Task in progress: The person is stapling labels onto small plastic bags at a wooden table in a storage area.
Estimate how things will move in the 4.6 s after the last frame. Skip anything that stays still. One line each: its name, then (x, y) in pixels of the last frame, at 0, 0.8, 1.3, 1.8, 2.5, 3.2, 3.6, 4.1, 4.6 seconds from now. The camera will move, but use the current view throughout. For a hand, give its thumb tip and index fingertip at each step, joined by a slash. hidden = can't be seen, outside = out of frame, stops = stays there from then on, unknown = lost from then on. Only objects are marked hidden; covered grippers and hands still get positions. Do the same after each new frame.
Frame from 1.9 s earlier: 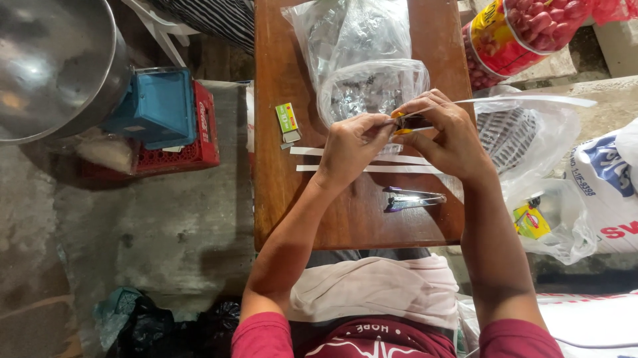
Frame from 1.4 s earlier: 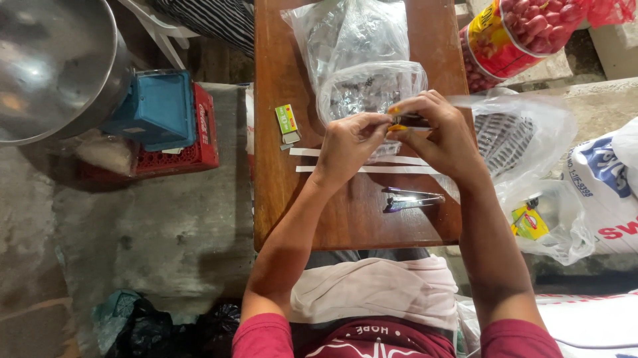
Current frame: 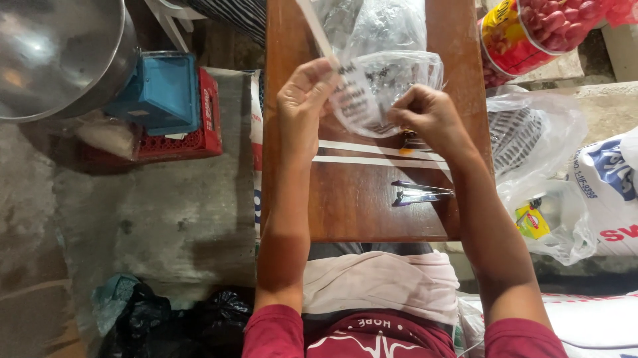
yellow stapler: (419, 148) (419, 148) (419, 148) (419, 148) (419, 148) (419, 148) (419, 148) (441, 120) (466, 90)
white paper strip with stapled sachets: (339, 74) (398, 103) (404, 103) (409, 110) (430, 112) (423, 109) (423, 109) (418, 103) (419, 102)
small clear sachet of peppercorns: (391, 111) (422, 97) (433, 100) (456, 96) (427, 112) (420, 115) (423, 115) (425, 108) (426, 107)
left hand: (332, 76)/(335, 62) (387, 107)/(396, 102) (394, 110)/(403, 102) (401, 116)/(406, 108) (417, 129)/(421, 121) (415, 117)/(419, 114) (414, 117)/(417, 112) (411, 111)/(413, 105) (411, 113)/(412, 106)
right hand: (392, 113)/(394, 112) (445, 95)/(432, 90) (444, 94)/(443, 90) (464, 89)/(466, 87) (435, 105)/(446, 104) (425, 109)/(437, 108) (446, 96)/(443, 98) (423, 149)/(422, 123) (462, 101)/(457, 72)

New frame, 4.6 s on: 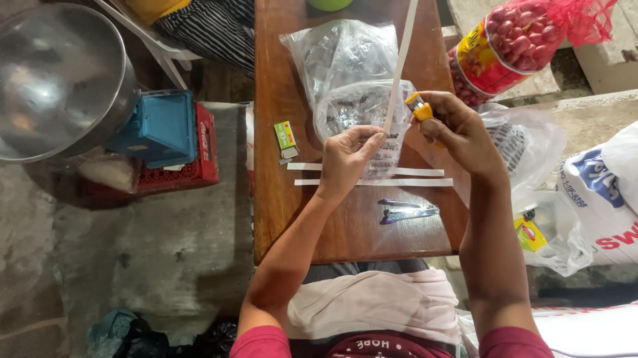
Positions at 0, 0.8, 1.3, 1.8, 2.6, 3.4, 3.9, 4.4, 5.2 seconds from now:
yellow stapler: (424, 115) (413, 137) (411, 135) (407, 134) (408, 133) (414, 165) stops
white paper strip with stapled sachets: (388, 127) (396, 133) (396, 132) (394, 129) (394, 131) (294, 95) (308, 99) (322, 100) (368, 123)
left hand: (381, 137)/(383, 131) (389, 141)/(390, 130) (388, 142)/(390, 130) (385, 140)/(387, 126) (382, 142)/(386, 129) (287, 102)/(288, 94) (302, 104)/(304, 96) (315, 107)/(321, 102) (360, 129)/(364, 128)
right hand: (425, 124)/(418, 100) (396, 153)/(397, 125) (395, 152)/(395, 128) (390, 149)/(389, 123) (392, 151)/(393, 125) (362, 137)/(359, 129) (337, 148)/(351, 123) (378, 129)/(377, 123) (400, 126)/(408, 97)

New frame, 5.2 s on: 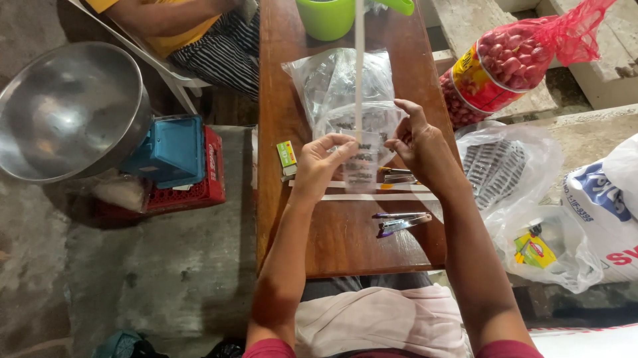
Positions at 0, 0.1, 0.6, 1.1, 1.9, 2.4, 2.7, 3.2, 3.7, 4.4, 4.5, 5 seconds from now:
yellow stapler: (399, 178) (399, 178) (399, 178) (399, 178) (399, 178) (399, 178) (399, 178) (399, 178) (399, 178) (410, 150) (408, 137) (401, 148)
white paper strip with stapled sachets: (359, 139) (364, 140) (373, 146) (374, 145) (370, 143) (380, 148) (384, 143) (379, 144) (373, 142) (373, 142) (376, 143) (386, 149)
small clear sachet of peppercorns: (393, 134) (383, 133) (381, 148) (381, 148) (390, 141) (380, 142) (382, 145) (377, 146) (377, 146) (378, 145) (381, 146) hidden
left hand: (351, 145)/(356, 144) (355, 149)/(359, 148) (363, 157)/(367, 154) (366, 155)/(370, 150) (363, 150)/(368, 146) (374, 155)/(377, 152) (377, 158)/(379, 154) (372, 150)/(375, 147) (365, 150)/(367, 144) (365, 149)/(367, 143) (367, 152)/(369, 144) (379, 157)/(381, 145)
right hand: (389, 142)/(395, 115) (387, 143)/(388, 117) (379, 146)/(379, 129) (381, 145)/(381, 127) (392, 130)/(392, 127) (389, 137)/(392, 137) (388, 136)/(395, 136) (380, 140)/(389, 139) (397, 138)/(397, 139) (410, 160)/(401, 140) (411, 153)/(402, 126) (390, 165)/(390, 137)

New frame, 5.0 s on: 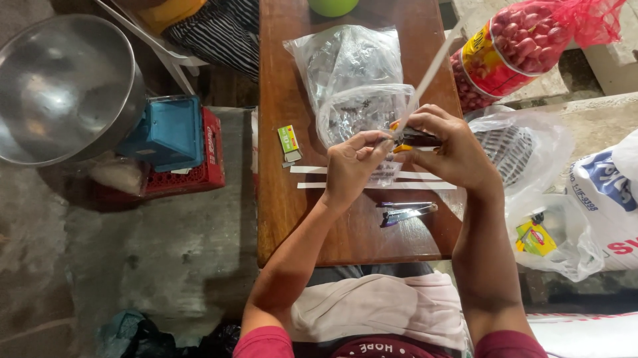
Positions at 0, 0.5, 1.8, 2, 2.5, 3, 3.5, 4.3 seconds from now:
yellow stapler: (416, 138) (411, 136) (388, 170) stops
white paper strip with stapled sachets: (397, 137) (394, 138) (342, 111) (341, 113) (316, 104) (295, 102) (289, 102) (306, 102)
left hand: (388, 145)/(391, 133) (388, 145)/(390, 133) (336, 120)/(338, 114) (335, 120)/(337, 116) (313, 112)/(314, 107) (287, 108)/(289, 104) (282, 107)/(284, 104) (299, 110)/(302, 106)
right hand: (401, 155)/(402, 124) (394, 156)/(395, 128) (374, 150)/(382, 142) (368, 123)/(369, 118) (359, 130)/(357, 118) (367, 125)/(362, 111) (373, 136)/(375, 122) (369, 136)/(371, 135)

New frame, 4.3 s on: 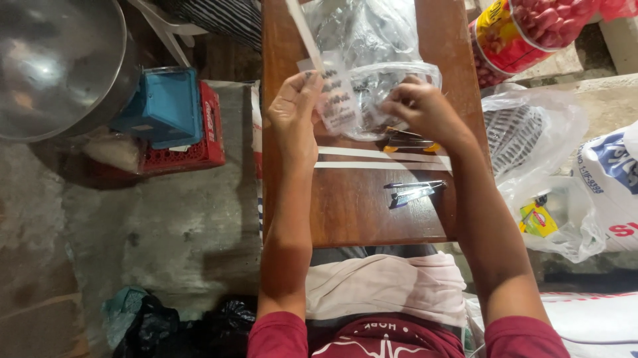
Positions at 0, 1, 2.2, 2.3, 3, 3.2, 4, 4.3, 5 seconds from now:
white paper strip with stapled sachets: (321, 72) (395, 107) (425, 103) (425, 104) (410, 109) (405, 106) (410, 114) (409, 139) (400, 144)
small clear sachet of peppercorns: (384, 109) (404, 111) (426, 109) (423, 112) (417, 111) (412, 107) (414, 120) (412, 146) (406, 150)
left hand: (314, 81)/(316, 77) (379, 112)/(386, 108) (411, 126)/(414, 123) (399, 122)/(410, 116) (394, 117)/(402, 115) (395, 112)/(401, 109) (400, 122)/(404, 113) (389, 143)/(401, 139) (396, 151)/(397, 139)
right hand: (386, 112)/(387, 111) (419, 111)/(415, 99) (427, 98)/(443, 96) (425, 99)/(438, 98) (437, 93)/(430, 87) (431, 92)/(417, 93) (417, 109)/(415, 105) (417, 136)/(417, 133) (406, 141)/(407, 138)

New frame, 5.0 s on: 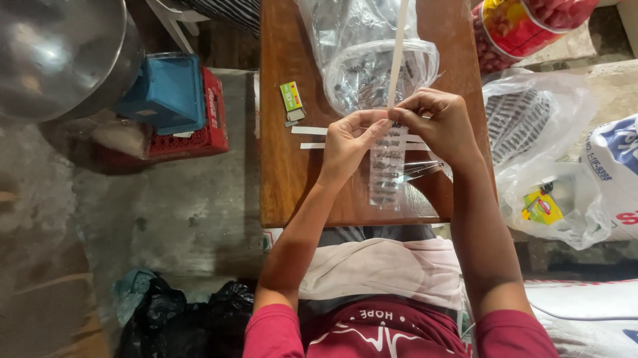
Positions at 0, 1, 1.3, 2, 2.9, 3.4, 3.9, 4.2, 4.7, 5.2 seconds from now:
yellow stapler: (420, 118) (420, 118) (420, 118) (420, 118) (421, 114) (422, 111) (409, 124) stops
white paper strip with stapled sachets: (390, 117) (388, 120) (389, 122) (391, 119) (387, 121) (390, 124) (392, 126) stops
left hand: (385, 124)/(387, 113) (387, 128)/(387, 123) (388, 129)/(388, 124) (386, 128)/(388, 122) (383, 128)/(385, 124) (385, 132)/(387, 127) (386, 135)/(388, 123) stops
right hand: (395, 114)/(396, 111) (404, 114)/(401, 108) (402, 115)/(404, 110) (395, 116)/(396, 111) (409, 125)/(406, 106) (415, 128)/(412, 97) (401, 144)/(397, 118) (399, 142)/(391, 117) (393, 144)/(391, 120) (392, 141)/(392, 120)

